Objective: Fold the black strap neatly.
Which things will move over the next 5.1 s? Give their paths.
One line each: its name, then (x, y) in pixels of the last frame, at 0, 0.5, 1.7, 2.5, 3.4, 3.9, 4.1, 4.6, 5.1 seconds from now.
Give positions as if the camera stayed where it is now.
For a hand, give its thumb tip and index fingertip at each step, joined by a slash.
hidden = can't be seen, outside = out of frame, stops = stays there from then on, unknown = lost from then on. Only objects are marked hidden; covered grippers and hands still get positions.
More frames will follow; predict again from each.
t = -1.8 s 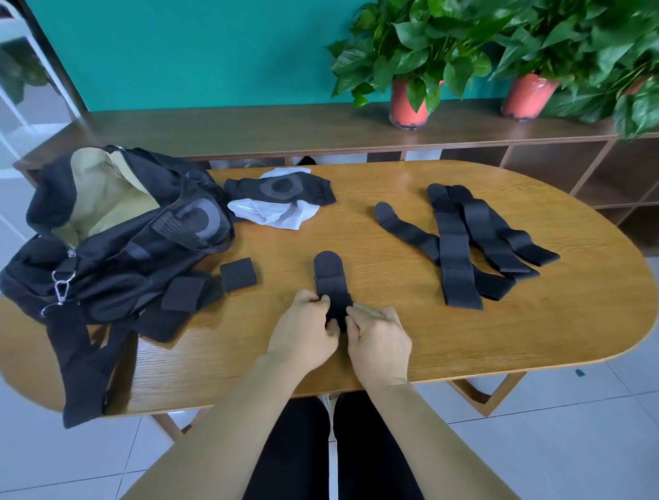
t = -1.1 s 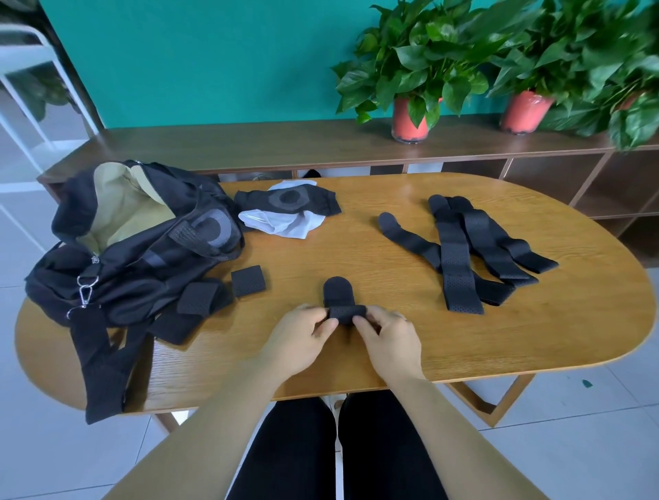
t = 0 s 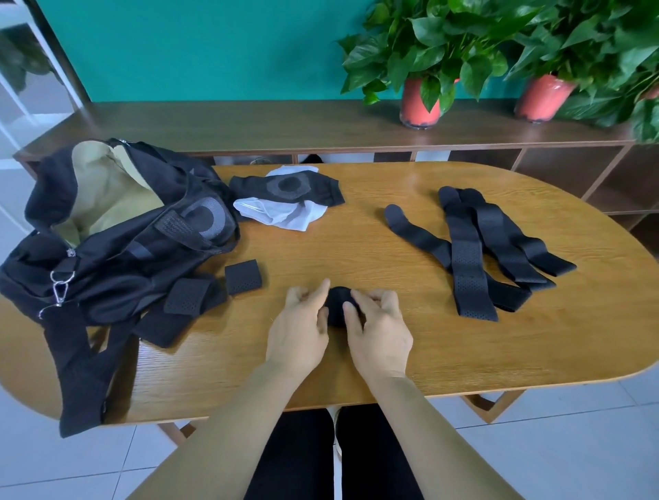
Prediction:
black elastic strap: (339, 305) (345, 305) (226, 265) (231, 274) stops
black elastic strap: (466, 254) (466, 254) (466, 254) (470, 253) (456, 268) (424, 297) (412, 301) (370, 304) (375, 300)
black elastic strap: (441, 250) (441, 250) (441, 250) (441, 250) (431, 240) (449, 289) (438, 274) (461, 259) (466, 270)
left hand: (322, 309)/(326, 276) (326, 312)/(336, 291) (224, 287)/(239, 262) (402, 285)/(413, 267) (429, 259)/(435, 243) (402, 268)/(402, 265) (413, 267)/(396, 283) (368, 277)/(351, 290) (362, 312)/(368, 309)
right hand: (346, 304)/(352, 291) (360, 311)/(359, 289) (294, 283)/(278, 260) (480, 251)/(485, 260) (472, 241)/(466, 241) (441, 255)/(435, 257) (434, 259)/(426, 262) (452, 265)/(446, 247) (410, 297)/(404, 275)

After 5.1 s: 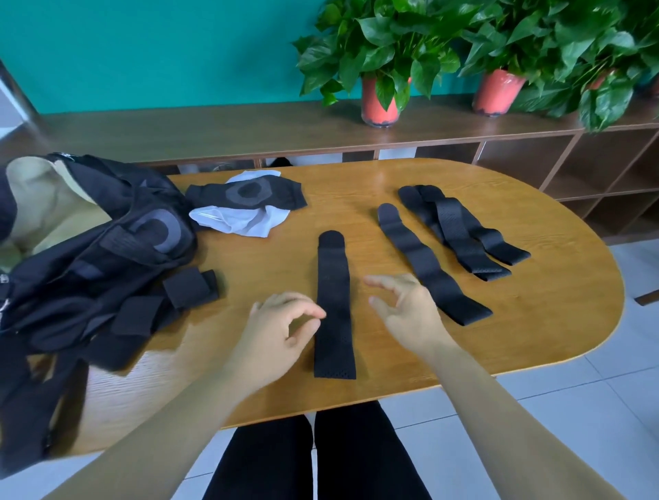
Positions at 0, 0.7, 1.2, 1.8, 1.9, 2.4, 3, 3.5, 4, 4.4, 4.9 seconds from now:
black elastic strap: (334, 303) (328, 295) (328, 283) (318, 299) (315, 301) (316, 294) (315, 292) (315, 291) (314, 289) (313, 289) (309, 308)
left hand: (320, 316)/(326, 312) (324, 359)/(331, 339) (322, 346)/(329, 327) (319, 356)/(325, 336) (323, 373)/(322, 333) (306, 324)/(299, 305) (309, 324)/(300, 292) (309, 324)/(306, 301) (307, 326)/(308, 310) (307, 323)/(307, 304) (303, 358)/(315, 326)
right hand: (369, 297)/(362, 275) (324, 301)/(317, 273) (333, 258)/(324, 242) (363, 343)/(326, 303) (358, 367)/(324, 323) (334, 322)/(334, 312) (332, 315)/(334, 313) (329, 316)/(333, 314) (333, 331)/(329, 316) (331, 330)/(324, 315) (336, 354)/(317, 329)

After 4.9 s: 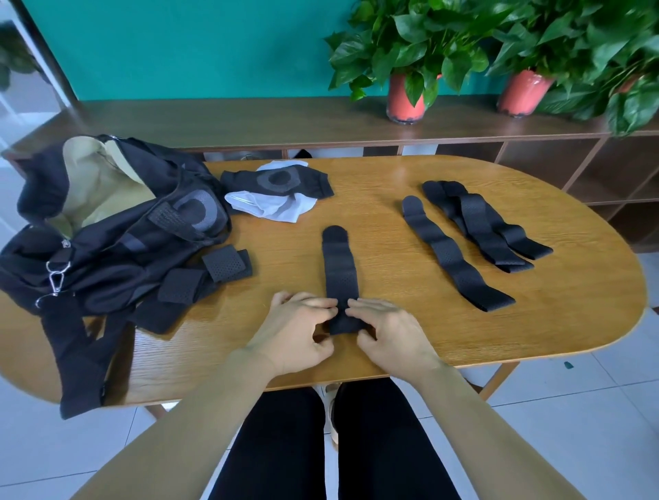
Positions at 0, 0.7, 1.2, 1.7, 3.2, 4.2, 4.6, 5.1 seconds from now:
black elastic strap: (342, 285) (335, 270) (335, 270) (333, 280) (333, 283) (333, 288) stops
left hand: (333, 334)/(343, 305) (328, 290)/(321, 309) (326, 295)/(332, 274) (327, 314)/(334, 287) (328, 298)/(330, 276) (322, 290)/(314, 311) (323, 288)/(316, 278) (324, 284)/(326, 267)
right hand: (363, 332)/(345, 308) (355, 283)/(356, 285) (355, 283)/(359, 275) (356, 317)/(344, 292) (348, 294)/(347, 288) (353, 284)/(350, 288) (349, 284)/(352, 282) (345, 293)/(340, 288)

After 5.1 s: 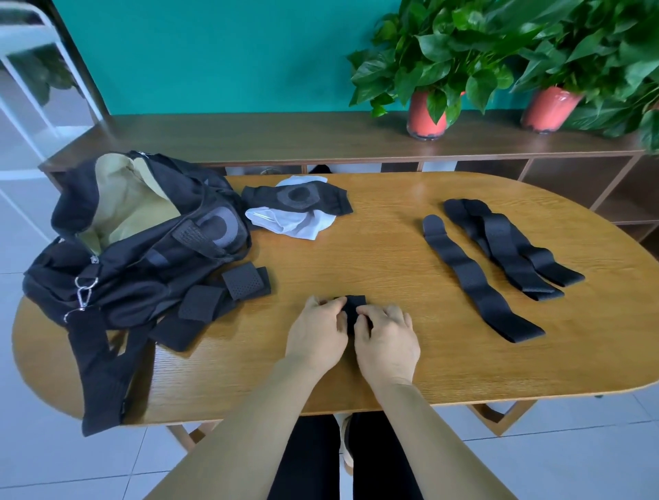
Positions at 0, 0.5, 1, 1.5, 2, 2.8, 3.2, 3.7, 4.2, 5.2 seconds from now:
black elastic strap: (354, 310) (307, 325) (223, 330) (232, 329) (218, 336) stops
black elastic strap: (472, 278) (472, 278) (472, 278) (472, 278) (472, 278) (453, 276) (396, 294) (393, 306) (389, 304) (392, 300)
left hand: (343, 306)/(345, 288) (294, 329)/(296, 307) (203, 363)/(212, 346) (220, 348)/(228, 329) (351, 316)/(344, 305) (460, 302)/(444, 264) (401, 331)/(381, 283) (394, 366)/(393, 341) (387, 371)/(389, 340) (389, 360)/(389, 335)
right hand: (364, 316)/(359, 310) (326, 329)/(314, 317) (249, 346)/(230, 331) (288, 337)/(266, 325) (405, 299)/(390, 285) (475, 295)/(451, 275) (421, 312)/(397, 299) (394, 355)/(382, 331) (384, 306)/(377, 284) (431, 317)/(403, 290)

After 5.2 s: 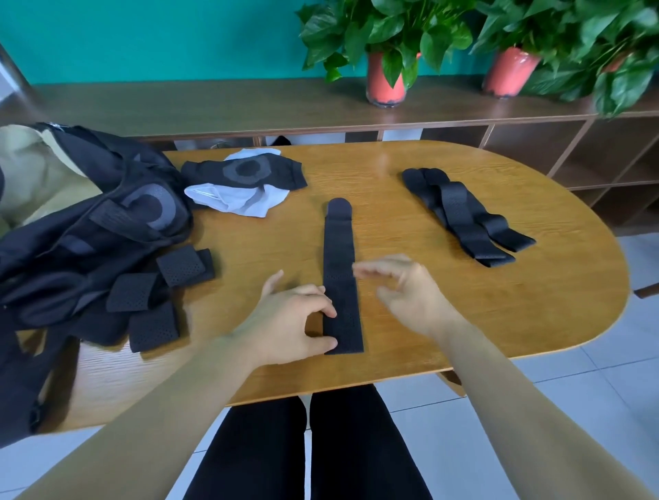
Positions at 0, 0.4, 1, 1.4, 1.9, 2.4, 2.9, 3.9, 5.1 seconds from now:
black elastic strap: (341, 276) (336, 273) (329, 266) (329, 265) (329, 264) (335, 275) (325, 270) (323, 274) (312, 268)
left hand: (338, 339)/(339, 312) (326, 327)/(334, 296) (325, 306)/(318, 267) (326, 302)/(328, 280) (329, 304)/(330, 278) (324, 335)/(333, 300) (319, 292)/(313, 281) (320, 313)/(327, 287) (306, 286)/(289, 246)
right hand: (382, 291)/(352, 265) (358, 325)/(352, 303) (350, 295)/(352, 288) (353, 300)/(354, 290) (352, 299)/(352, 288) (347, 327)/(338, 304) (347, 290)/(354, 276) (354, 315)/(339, 286) (334, 279)/(338, 270)

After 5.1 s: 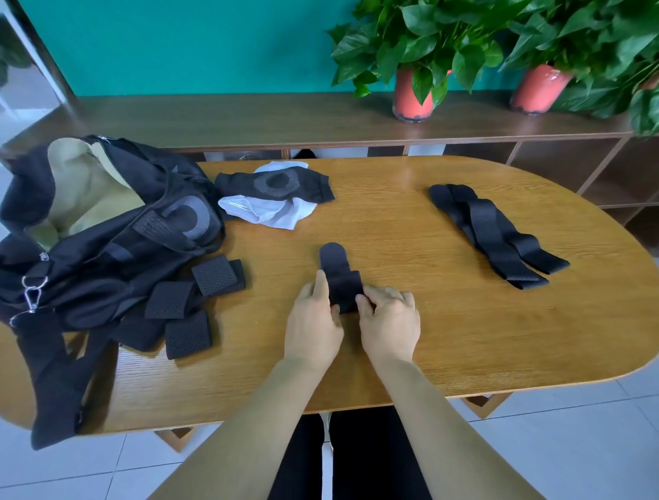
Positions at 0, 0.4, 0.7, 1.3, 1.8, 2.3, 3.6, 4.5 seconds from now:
black elastic strap: (341, 282) (348, 279) (354, 280) (356, 320) (353, 308) (354, 309) (157, 284) (167, 287)
left hand: (334, 301)/(319, 260) (335, 299)/(343, 274) (337, 299)/(348, 275) (347, 344)/(350, 325) (339, 311)/(332, 335) (344, 309)/(339, 284) (144, 299)/(155, 273) (276, 278)/(280, 263)
right hand: (362, 294)/(365, 285) (362, 297)/(366, 278) (366, 298)/(368, 279) (367, 353)/(359, 323) (367, 308)/(368, 313) (364, 308)/(370, 287) (191, 287)/(171, 264) (341, 279)/(329, 254)

